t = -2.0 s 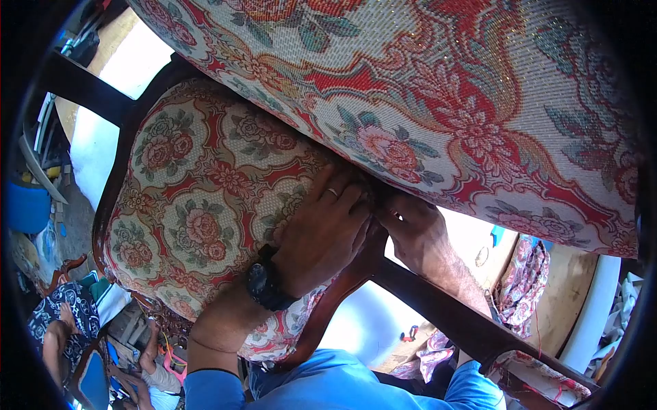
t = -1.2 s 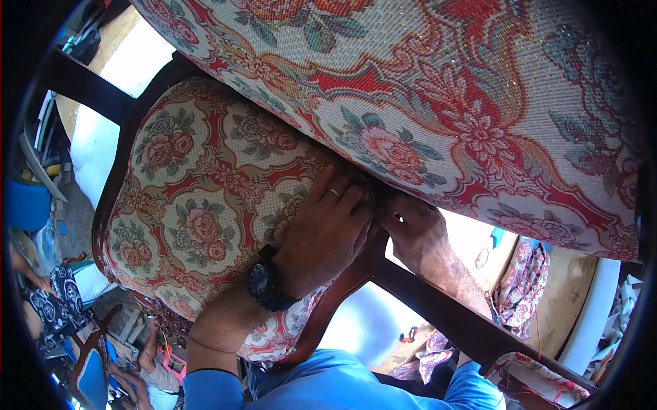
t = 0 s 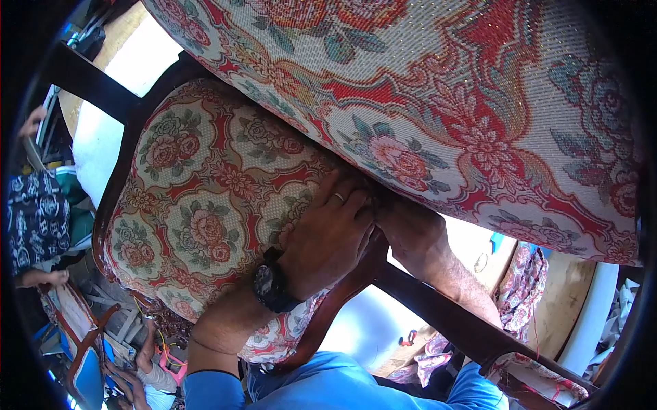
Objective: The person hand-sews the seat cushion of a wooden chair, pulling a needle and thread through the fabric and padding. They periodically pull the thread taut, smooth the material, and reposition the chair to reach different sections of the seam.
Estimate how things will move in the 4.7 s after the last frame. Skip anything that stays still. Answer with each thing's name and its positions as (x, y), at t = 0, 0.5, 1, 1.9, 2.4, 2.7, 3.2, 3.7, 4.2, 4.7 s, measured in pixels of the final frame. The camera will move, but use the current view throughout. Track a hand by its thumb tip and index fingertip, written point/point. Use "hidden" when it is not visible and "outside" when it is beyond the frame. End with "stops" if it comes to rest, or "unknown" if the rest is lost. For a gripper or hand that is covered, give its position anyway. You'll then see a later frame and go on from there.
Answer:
curved sewing needle with thread: hidden hidden hidden (425, 294) (386, 321) (374, 328) (365, 333) stops
left hand: (367, 227)/(372, 205) (364, 210)/(365, 199) (381, 194)/(379, 184) (372, 192)/(372, 190) (373, 191)/(373, 185) (376, 193)/(374, 184) (371, 185)/(364, 175) (363, 177)/(352, 163) (372, 187)/(368, 176) (332, 168)/(316, 144)
right hand: (388, 216)/(379, 208) (386, 225)/(373, 219) (385, 224)/(383, 219) (427, 298)/(421, 291) (387, 326)/(382, 321) (376, 334)/(372, 328) (368, 339)/(364, 332) stops

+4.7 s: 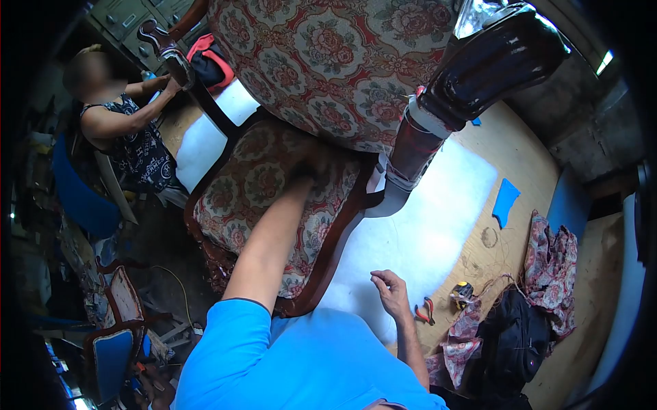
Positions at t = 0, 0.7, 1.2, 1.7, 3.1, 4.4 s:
curved sewing needle with thread: (372, 274) (331, 222) hidden outside (362, 167) (378, 186)
left hand: (329, 148)/(322, 140) (323, 227)/(319, 219) (321, 181)/(302, 186) (170, 113)/(165, 124) (353, 172)/(353, 170) (349, 152)/(347, 154)
right hand: (374, 279)/(372, 274) (339, 228)/(336, 216) unknown

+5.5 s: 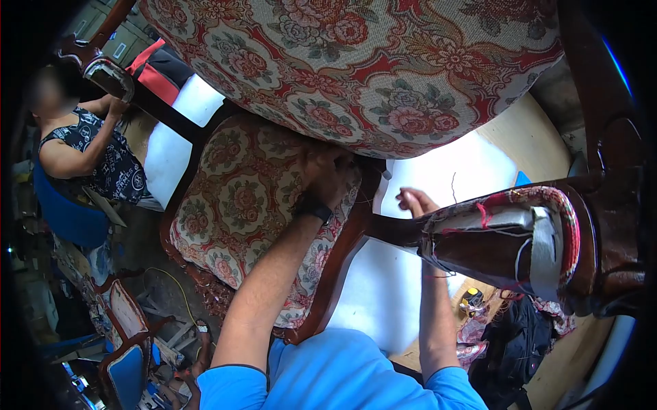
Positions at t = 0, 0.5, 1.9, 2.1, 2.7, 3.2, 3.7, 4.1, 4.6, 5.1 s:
curved sewing needle with thread: (400, 192) (383, 180) (383, 185) (382, 185) (383, 186) (382, 185) (363, 169) (358, 172) stops
right hand: (408, 194)/(402, 190) (384, 186)/(386, 178) (383, 192)/(385, 182) (383, 191)/(385, 182) (383, 192)/(385, 182) (383, 191)/(385, 183) (369, 174)/(368, 166) (363, 176)/(362, 166) (359, 176)/(358, 168) (364, 177)/(363, 164)

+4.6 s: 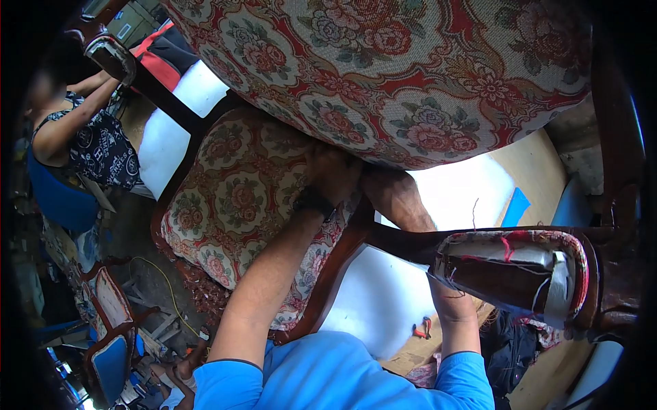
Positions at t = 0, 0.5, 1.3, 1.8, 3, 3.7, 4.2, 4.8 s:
curved sewing needle with thread: (363, 177) (363, 176) (376, 194) (442, 265) (411, 357) hidden (548, 388) (502, 328)
left hand: (357, 161)/(354, 157) (355, 167)/(350, 164) (369, 213)/(368, 203) (354, 254)/(359, 251) (391, 343)/(393, 347) (396, 326)/(398, 319) (339, 389)/(317, 407) outside
right hand: (365, 183)/(364, 175) (369, 184)/(369, 171) (381, 197)/(377, 191) (431, 263)/(439, 249) (436, 364)/(424, 364) unknown

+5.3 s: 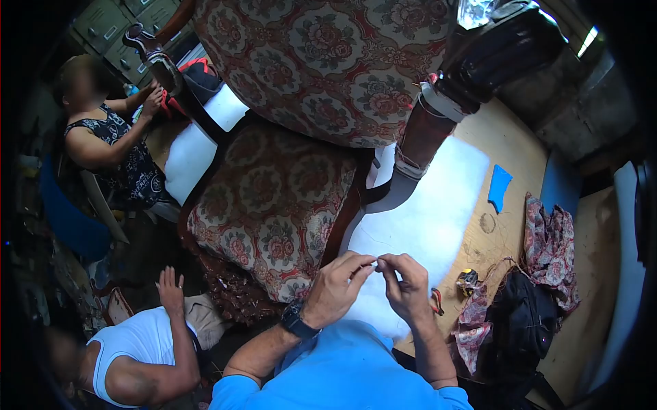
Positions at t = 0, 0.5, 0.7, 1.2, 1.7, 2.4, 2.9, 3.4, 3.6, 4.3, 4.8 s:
curved sewing needle with thread: (375, 263) (368, 184) (367, 175) (372, 160) hidden hidden hidden hidden hidden hidden hidden
left hand: (371, 270)/(372, 258) (361, 187)/(359, 183) (364, 175)/(363, 173) (341, 154)/(337, 154) (350, 159)/(341, 150) (348, 162)/(342, 150) (348, 161)/(346, 154) stops
right hand: (380, 265)/(379, 261) (394, 176)/(392, 177) (371, 175)/(369, 176) (375, 161)/(375, 163) (363, 159)/(359, 153) (361, 154)/(354, 147) stops

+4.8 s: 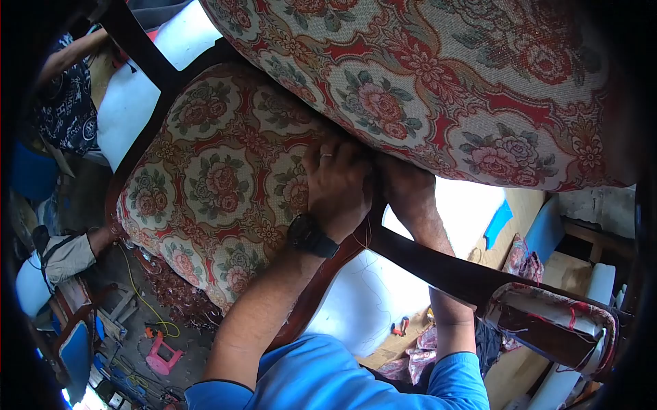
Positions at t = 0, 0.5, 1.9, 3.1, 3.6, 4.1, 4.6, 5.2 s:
left hand: (367, 177)/(370, 166) (368, 178)/(367, 167) (368, 178)/(370, 166) (368, 178)/(368, 166) (366, 178)/(370, 167) (367, 181)/(369, 166) (365, 181)/(368, 167) (352, 175)/(359, 171)
right hand: (388, 169)/(379, 150) (385, 169)/(382, 154) (387, 170)/(380, 157) (386, 161)/(378, 149) (386, 161)/(379, 151) (387, 167)/(382, 156) (385, 162)/(379, 155) (414, 239)/(412, 228)

